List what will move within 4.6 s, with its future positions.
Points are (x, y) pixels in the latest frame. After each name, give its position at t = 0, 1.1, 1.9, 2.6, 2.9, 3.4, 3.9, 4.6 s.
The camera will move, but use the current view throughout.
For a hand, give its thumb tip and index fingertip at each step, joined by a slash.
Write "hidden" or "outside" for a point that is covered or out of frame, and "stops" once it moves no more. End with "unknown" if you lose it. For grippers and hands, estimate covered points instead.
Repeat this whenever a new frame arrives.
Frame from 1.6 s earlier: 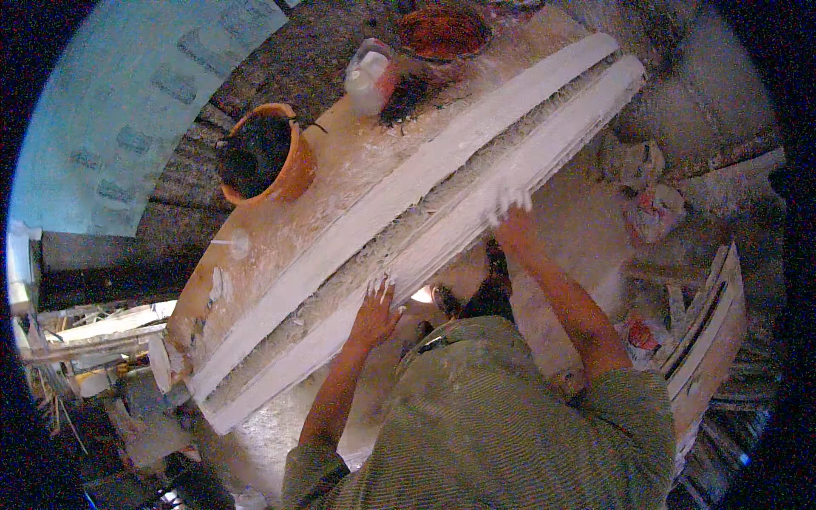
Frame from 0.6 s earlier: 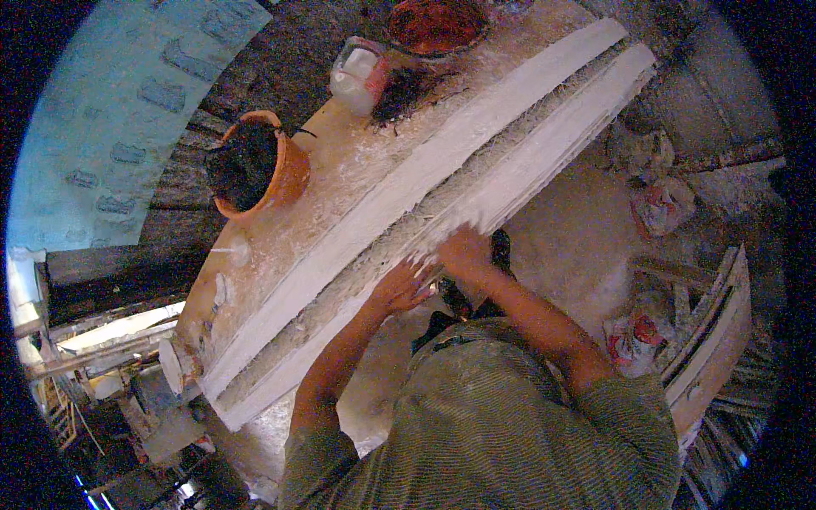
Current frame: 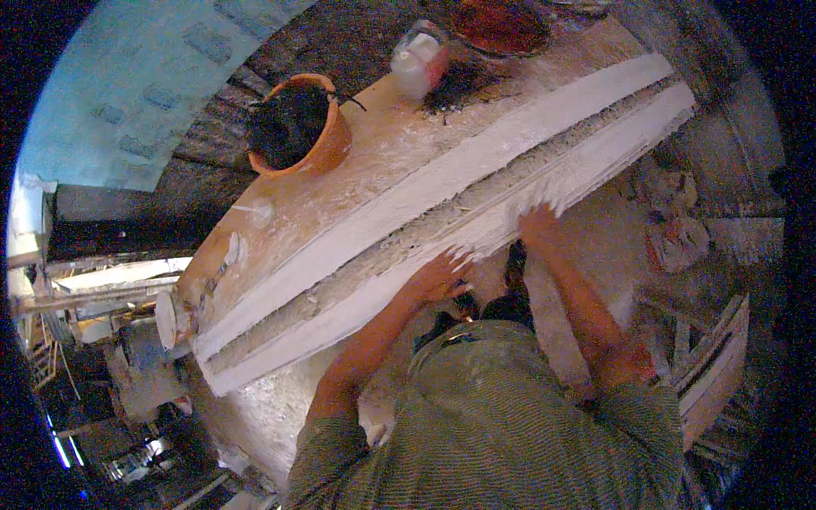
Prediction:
left hand: (468, 289)/(471, 261) (429, 291)/(429, 261) (515, 236)/(518, 205) (540, 225)/(541, 201) (541, 219)/(541, 189) (608, 172)/(601, 145) (665, 138)/(654, 121) (635, 178)/(627, 162)
right hand: (524, 218)/(535, 213) (491, 254)/(504, 240) (583, 182)/(588, 175) (622, 132)/(623, 135) (579, 168)/(584, 164) (646, 112)/(649, 116) (642, 141)/(641, 138) (638, 141)/(642, 140)

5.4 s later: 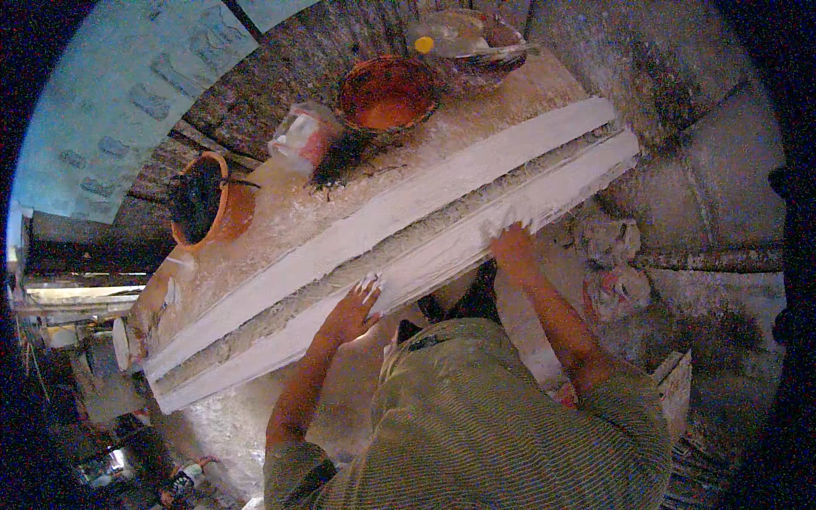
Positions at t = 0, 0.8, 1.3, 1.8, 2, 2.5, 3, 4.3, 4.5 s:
left hand: (379, 315)/(378, 288) (440, 279)/(444, 251) (506, 244)/(505, 217) (446, 300)/(449, 275) (424, 298)/(421, 272) (415, 294)/(411, 265) (398, 287)/(379, 270) (337, 296)/(325, 277) (334, 292)/(321, 273)
right hand: (491, 260)/(500, 241) (491, 259)/(499, 258) (553, 207)/(561, 203) (463, 277)/(473, 258) (458, 269)/(469, 254) (490, 223)/(501, 217) (556, 178)/(564, 179) (451, 277)/(461, 266) (466, 258)/(478, 249)

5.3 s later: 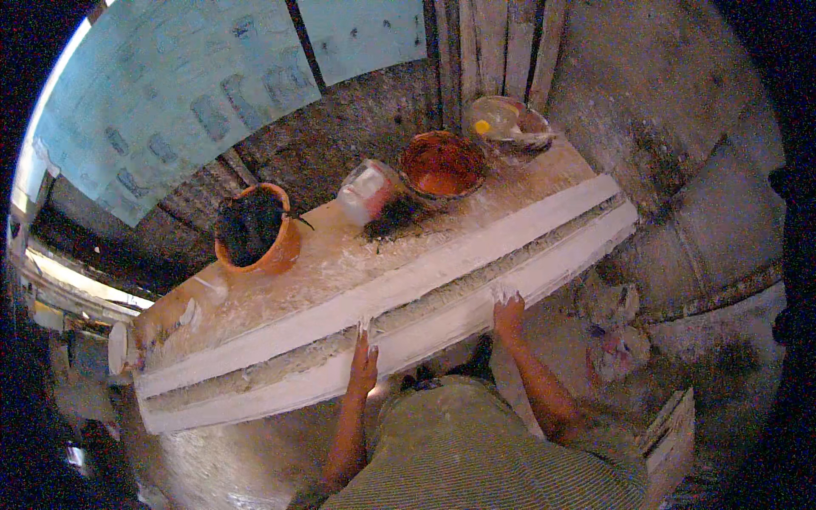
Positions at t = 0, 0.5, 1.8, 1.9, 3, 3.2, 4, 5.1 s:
left hand: (375, 349)/(363, 330) (386, 347)/(377, 326) (431, 362)/(436, 347) (434, 361)/(439, 346) (555, 286)/(553, 276) (570, 270)/(567, 257) (422, 358)/(411, 340) (506, 318)/(500, 297)
right hand: (490, 308)/(503, 301) (472, 300)/(478, 292) (456, 353)/(467, 352) (457, 350)/(467, 349) (549, 294)/(552, 285) (571, 274)/(576, 272) (515, 303)/(525, 294) (583, 251)/(586, 251)

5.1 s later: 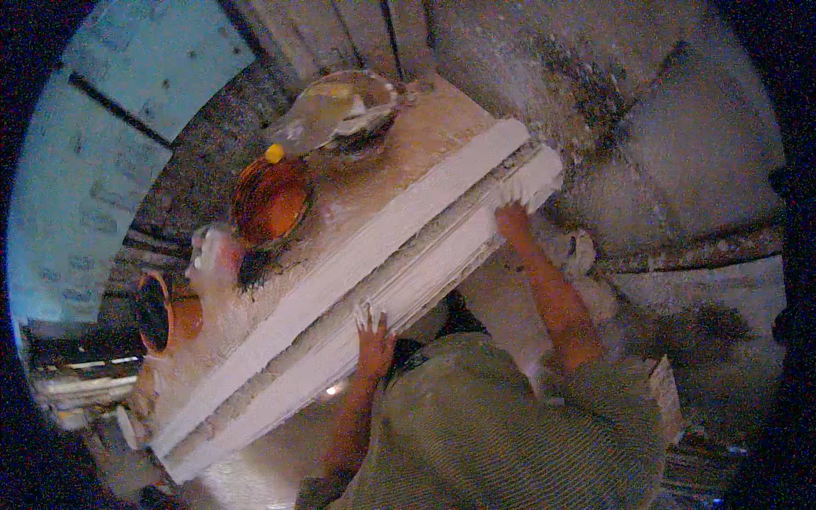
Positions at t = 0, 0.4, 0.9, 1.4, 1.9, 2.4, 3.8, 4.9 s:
left hand: (393, 336)/(383, 314) (430, 311)/(423, 287) (445, 291)/(440, 266) (447, 285)/(450, 268) (482, 254)/(485, 237) (477, 254)/(476, 234) (440, 273)/(430, 251) (433, 276)/(422, 254)
right hand: (497, 219)/(501, 217) (506, 238)/(514, 232) (480, 252)/(485, 238) (497, 221)/(504, 212) (517, 211)/(523, 199) (495, 249)/(506, 238) (494, 241)/(505, 238) (511, 214)/(501, 219)

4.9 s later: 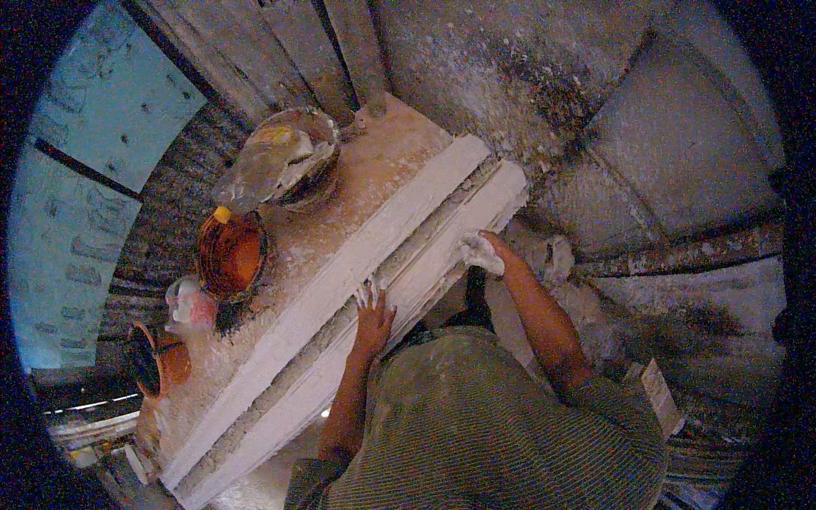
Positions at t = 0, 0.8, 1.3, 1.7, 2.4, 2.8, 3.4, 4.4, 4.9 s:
left hand: (394, 308)/(381, 287) (404, 309)/(394, 287) (408, 311)/(399, 287) (417, 306)/(413, 280) unknown
right hand: (471, 235)/(461, 240) (447, 289)/(448, 273) (468, 259)/(475, 251) (425, 277)/(436, 271) (509, 193)/(509, 189) (508, 207)/(510, 202) (427, 304)/(433, 289) (424, 264)/(431, 262) (438, 253)/(442, 249)

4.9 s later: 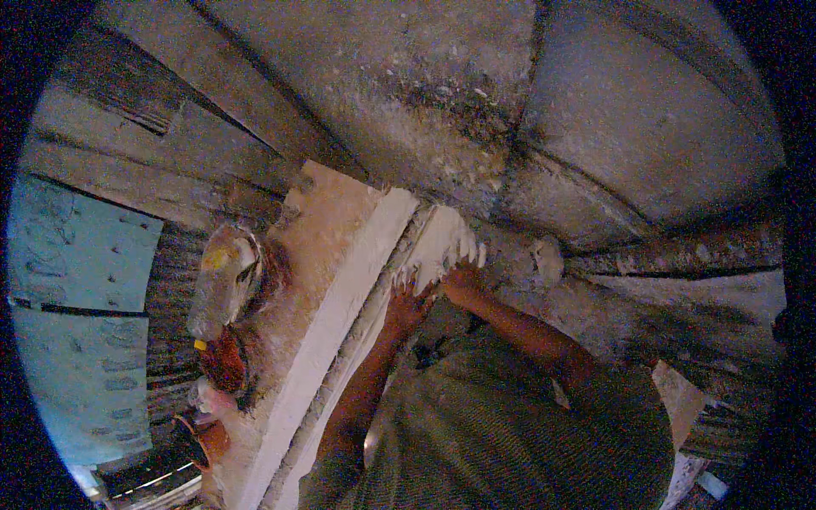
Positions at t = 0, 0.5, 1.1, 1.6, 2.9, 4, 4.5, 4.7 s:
left hand: (433, 297)/(431, 278) (440, 276)/(440, 254) (446, 241)/(438, 219) (447, 206)/(430, 186) (391, 325)/(379, 323) (329, 400)/(326, 390) (327, 395)/(319, 383) (334, 401)/(326, 391)
right hand: (445, 283)/(448, 277) (453, 254)/(457, 250) (435, 221)/(438, 218) (452, 210)/(455, 205) (463, 260)/(465, 244) (419, 326)/(427, 314) (442, 299)/(450, 285) (410, 334)/(419, 318)

